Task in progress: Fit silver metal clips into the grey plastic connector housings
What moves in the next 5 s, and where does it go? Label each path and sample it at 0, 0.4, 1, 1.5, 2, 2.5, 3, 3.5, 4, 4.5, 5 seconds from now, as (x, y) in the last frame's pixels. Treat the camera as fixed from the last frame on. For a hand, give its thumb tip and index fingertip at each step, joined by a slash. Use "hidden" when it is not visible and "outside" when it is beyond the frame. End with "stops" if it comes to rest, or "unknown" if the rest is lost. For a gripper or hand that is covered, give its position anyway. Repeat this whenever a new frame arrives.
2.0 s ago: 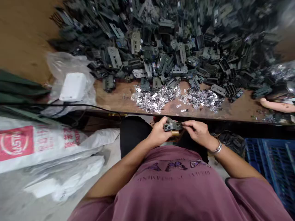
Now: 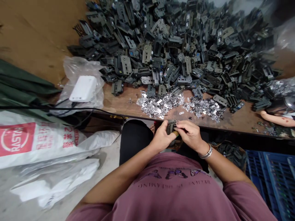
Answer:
grey plastic connector housing: (171, 127) (171, 129) (171, 131) (164, 128) hidden hidden hidden hidden hidden hidden hidden
grey plastic connector housing: (197, 93) (197, 93) (197, 93) (197, 93) (197, 93) (198, 92) (179, 117) (169, 127) (170, 126) (174, 128) (172, 132)
left hand: (177, 133)/(174, 127) (176, 136)/(171, 130) (174, 138)/(170, 132) (169, 129)/(165, 134) unknown
right hand: (177, 128)/(174, 129) (177, 130)/(173, 131) (176, 133)/(171, 133) (179, 136)/(175, 134) (186, 129)/(184, 126) (198, 97)/(202, 90) (187, 122)/(185, 116) (190, 117)/(188, 118) (189, 115)/(188, 117) (185, 128)/(181, 129) (182, 128)/(180, 125)

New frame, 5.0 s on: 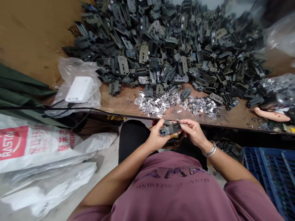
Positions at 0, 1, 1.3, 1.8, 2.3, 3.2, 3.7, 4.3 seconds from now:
grey plastic connector housing: (170, 129) (165, 132) (166, 129) (166, 125) (165, 128) (166, 128) (166, 130) (153, 137)
left hand: (178, 134)/(172, 126) (172, 125)/(170, 120) (173, 126)/(171, 120) (172, 129)/(171, 122) (171, 133)/(168, 128) (172, 135)/(170, 128) (175, 136)/(168, 130) (153, 120)/(160, 128)
right hand: (180, 125)/(178, 123) (179, 114)/(179, 117) (177, 112)/(180, 112) (172, 123)/(172, 123) (172, 128)/(169, 128) (172, 129)/(169, 128) (175, 130)/(172, 123) (179, 130)/(177, 128)

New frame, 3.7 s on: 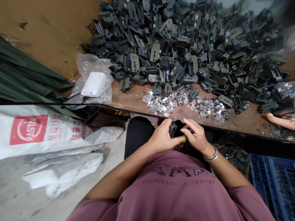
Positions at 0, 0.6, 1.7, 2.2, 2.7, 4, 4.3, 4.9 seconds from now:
grey plastic connector housing: (174, 129) (162, 134) hidden hidden hidden hidden hidden hidden
grey plastic connector housing: (193, 95) (193, 95) (177, 119) (176, 120) (174, 119) (176, 129) stops
left hand: (182, 136)/(175, 129) (161, 118)/(167, 126) (178, 118)/(181, 122) (185, 123)/(180, 125) (184, 124)/(178, 122) (184, 138)/(180, 130) (185, 139)/(181, 129) (183, 140)/(177, 133)
right hand: (182, 130)/(179, 122) (186, 130)/(183, 128) (183, 123)/(181, 117) (195, 108)/(194, 109) (193, 115)/(193, 117) (188, 133)/(183, 133) (187, 137)/(181, 136) (186, 136)/(181, 134)

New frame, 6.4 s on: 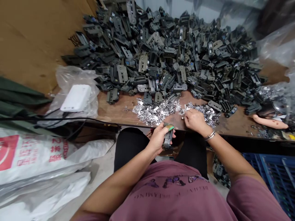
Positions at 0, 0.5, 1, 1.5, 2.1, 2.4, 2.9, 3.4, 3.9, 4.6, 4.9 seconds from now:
grey plastic connector housing: (167, 136) (166, 129) (166, 134) (151, 141) hidden hidden hidden hidden hidden hidden hidden
grey plastic connector housing: (172, 98) (172, 98) (172, 98) (172, 98) (172, 98) (174, 112) (170, 134) (170, 137) (168, 140) stops
left hand: (173, 127)/(171, 127) (174, 135)/(170, 129) (172, 138)/(165, 135) (150, 126)/(155, 133) (170, 137)/(168, 142) (164, 130)/(172, 136) (178, 140)/(173, 134) (179, 144)/(175, 134) (176, 148)/(172, 140) (176, 146)/(171, 137) (175, 145)/(169, 136)
right hand: (186, 117)/(187, 118) (171, 129)/(170, 131) (172, 133)/(168, 131) (180, 114)/(178, 113) (171, 102)/(171, 100) (176, 120)/(172, 118) (189, 123)/(189, 124) (180, 137)/(179, 139) (180, 141)/(175, 142) (176, 137)/(173, 137) (175, 137)/(170, 137)

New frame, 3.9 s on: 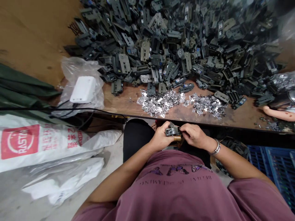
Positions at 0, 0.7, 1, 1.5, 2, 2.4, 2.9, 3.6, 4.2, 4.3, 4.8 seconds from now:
grey plastic connector housing: (172, 131) (173, 131) (171, 130) (171, 132) (171, 132) (171, 134) (165, 131) (167, 133) (171, 129) (173, 126) (172, 125)
left hand: (180, 138)/(176, 130) (180, 137)/(175, 128) (179, 135)/(173, 127) (179, 138)/(174, 130) (178, 139)/(173, 128) (176, 130)/(177, 127) (171, 124)/(168, 124) (174, 126)/(172, 127) (177, 125)/(176, 119) (180, 127)/(177, 119) (177, 130)/(172, 126)
right hand: (183, 132)/(179, 133) (179, 127)/(177, 128) (179, 128)/(174, 127) (181, 130)/(179, 125) (182, 132)/(177, 126) (179, 126)/(175, 122) (188, 111)/(187, 112) (185, 112)/(183, 111) (184, 114)/(185, 116) (178, 119)/(179, 118) (177, 125)/(171, 124)

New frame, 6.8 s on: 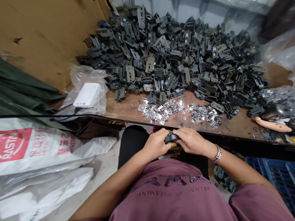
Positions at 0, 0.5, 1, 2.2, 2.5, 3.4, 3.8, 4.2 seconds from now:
grey plastic connector housing: (171, 138) (167, 129) (170, 139) (168, 140) (168, 141) (165, 138) (168, 140) (168, 139)
left hand: (175, 144)/(170, 140) (165, 129)/(168, 131) (177, 145)/(173, 136) (172, 146)/(170, 138) (174, 147)/(170, 138) (171, 131)/(169, 130) (174, 133)/(172, 133) (174, 133)/(172, 130)
right hand: (179, 139)/(172, 134) (186, 118)/(186, 118) (181, 136)/(179, 139) (183, 140)/(180, 133) (177, 138)/(174, 133) (184, 115)/(184, 115) (187, 115)/(185, 116) (183, 117)/(184, 119)

